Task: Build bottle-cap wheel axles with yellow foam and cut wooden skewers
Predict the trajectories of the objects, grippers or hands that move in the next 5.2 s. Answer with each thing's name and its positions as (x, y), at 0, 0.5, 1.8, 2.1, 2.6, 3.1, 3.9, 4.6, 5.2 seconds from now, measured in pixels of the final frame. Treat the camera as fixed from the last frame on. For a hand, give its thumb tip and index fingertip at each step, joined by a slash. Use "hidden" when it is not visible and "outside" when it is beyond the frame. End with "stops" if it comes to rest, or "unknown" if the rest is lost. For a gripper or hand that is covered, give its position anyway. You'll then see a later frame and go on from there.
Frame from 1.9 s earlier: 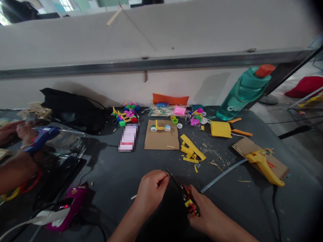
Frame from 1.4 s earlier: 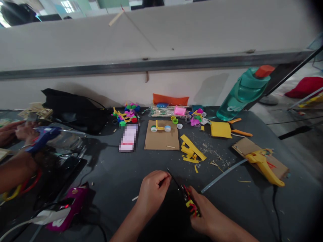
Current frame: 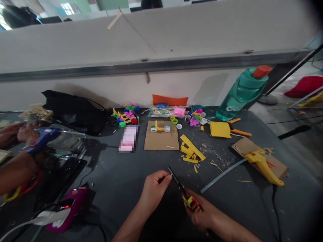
long wooden skewer: (171, 175) (171, 173) hidden hidden hidden hidden hidden (138, 198) hidden
left hand: (171, 175)/(171, 184) (170, 175)/(170, 184) (170, 174)/(170, 186) (169, 177)/(168, 188) (170, 178)/(170, 189) (170, 178)/(172, 186) (171, 177)/(171, 189) (173, 177)/(175, 185) (175, 182)/(177, 189)
right hand: (195, 223)/(183, 205) (196, 215)/(185, 208) (193, 216)/(186, 197) (193, 214)/(189, 197) (193, 215)/(189, 196) (193, 216)/(187, 197) (192, 218)/(184, 196) (196, 218)/(185, 198) (197, 215)/(189, 197)

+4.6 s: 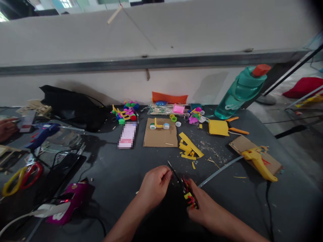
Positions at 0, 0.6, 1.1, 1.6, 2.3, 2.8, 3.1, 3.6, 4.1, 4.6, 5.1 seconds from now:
black and yellow snips: (188, 194) (190, 198) (191, 194) (191, 185) (190, 189) (189, 191) (190, 193) (191, 191) (196, 184) (193, 193) (193, 195)
long wooden skewer: (137, 192) hidden hidden (144, 186) (175, 168) hidden hidden hidden (175, 168) hidden hidden
left hand: (171, 172)/(173, 180) (173, 177)/(175, 184) (175, 172)/(177, 180) (176, 166)/(177, 173) (174, 169)/(175, 176) (174, 171)/(176, 176) (174, 173)/(174, 181) (175, 172)/(176, 177) (175, 169)/(177, 174) (174, 171)/(174, 181) (174, 171)/(173, 181)
right hand: (193, 211)/(183, 193) (194, 209)/(186, 192) (194, 206)/(186, 191) (195, 198)/(190, 187) (192, 202)/(186, 190) (192, 204)/(189, 191) (193, 204)/(189, 189) (193, 202)/(192, 192) (195, 196)/(195, 184) (195, 205)/(193, 188) (194, 206)/(191, 190)

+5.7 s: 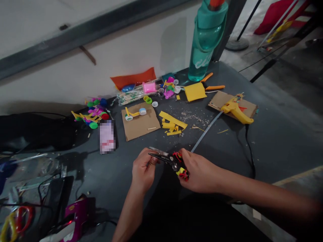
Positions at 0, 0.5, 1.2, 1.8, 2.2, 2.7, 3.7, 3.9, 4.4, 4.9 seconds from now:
black and yellow snips: (180, 169) (180, 169) (178, 168) (177, 169) (175, 168) (175, 170) (176, 167) (176, 169) (173, 166) (172, 168)
left hand: (156, 156)/(159, 162) (156, 156)/(159, 163) (155, 153)/(158, 155) (155, 155)/(157, 158) (153, 153)/(157, 156) (153, 154)/(156, 157) (150, 153)/(150, 154) stops
right hand: (182, 175)/(180, 164) (183, 176)/(180, 165) (176, 175)/(177, 162) (179, 175)/(178, 164) (176, 173)/(177, 162) (174, 177)/(175, 163) (174, 178)/(176, 163) (174, 179)/(176, 164) (174, 174)/(173, 165) (171, 179)/(173, 166)

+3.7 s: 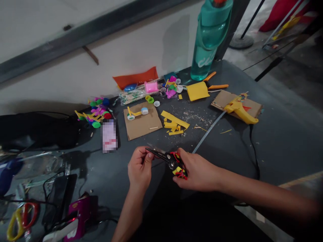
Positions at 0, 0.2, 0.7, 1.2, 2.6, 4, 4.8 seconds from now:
black and yellow snips: (178, 167) (178, 169) (175, 166) (174, 168) (174, 164) (177, 116) (177, 116)
short wooden skewer piece: (154, 128) (154, 128) (154, 128) (154, 128) (154, 128) hidden (151, 138)
left hand: (151, 153)/(151, 153) (151, 153)/(151, 153) (150, 151)/(151, 153) (149, 152)/(151, 153) (149, 149)/(151, 151) (143, 142)/(144, 141) (148, 140)/(146, 137)
right hand: (176, 178)/(177, 163) (176, 179)/(178, 164) (176, 174)/(175, 165) (173, 179)/(175, 166) (174, 172)/(175, 163) (153, 133)/(153, 134) (151, 136)/(149, 132)

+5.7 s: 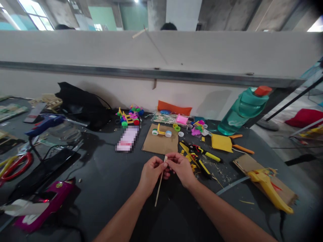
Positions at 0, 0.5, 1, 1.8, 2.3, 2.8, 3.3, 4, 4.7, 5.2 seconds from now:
long wooden skewer: (160, 182) (160, 181) (160, 181) (164, 165) (163, 171) (162, 177) (161, 178) (162, 175) (158, 174) (162, 172)
left hand: (168, 162)/(164, 165) (168, 163)/(168, 169) (170, 165)/(168, 168) (166, 163)/(168, 168) (167, 163)/(169, 168) (169, 164)/(169, 169) (169, 164)/(167, 168) (168, 164)/(165, 168) (164, 160)/(163, 158) (169, 165)/(166, 162)
right hand: (166, 161)/(166, 158) (167, 160)/(168, 160) (167, 160)/(168, 159) (169, 158)/(168, 155) (168, 158)/(170, 155) (168, 158)/(169, 159) (167, 159)/(169, 160) (168, 159)/(167, 158) (171, 158)/(170, 152) (170, 158)/(168, 158)

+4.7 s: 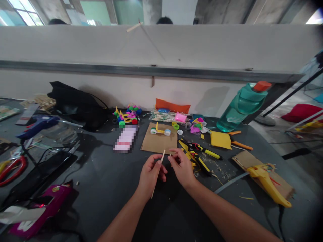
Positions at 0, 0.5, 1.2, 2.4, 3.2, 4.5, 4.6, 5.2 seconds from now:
long wooden skewer: (158, 174) (162, 172) (167, 175) (168, 161) (169, 161) (171, 155) (171, 155) (168, 151)
short wooden skewer piece: (169, 155) (166, 158) (168, 161) hidden hidden hidden hidden (144, 152)
left hand: (163, 160)/(163, 157) (169, 165)/(166, 161) (165, 163)/(167, 169) (168, 164)/(168, 168) (169, 165)/(169, 166) (166, 162)/(166, 159) (165, 161)/(165, 158) (158, 157)/(157, 151)
right hand: (170, 157)/(170, 150) (170, 157)/(168, 157) (174, 153)/(174, 160) (171, 156)/(169, 158) (172, 155)/(173, 158) (178, 150)/(176, 153) (179, 149)/(176, 151) (179, 148)/(177, 150)

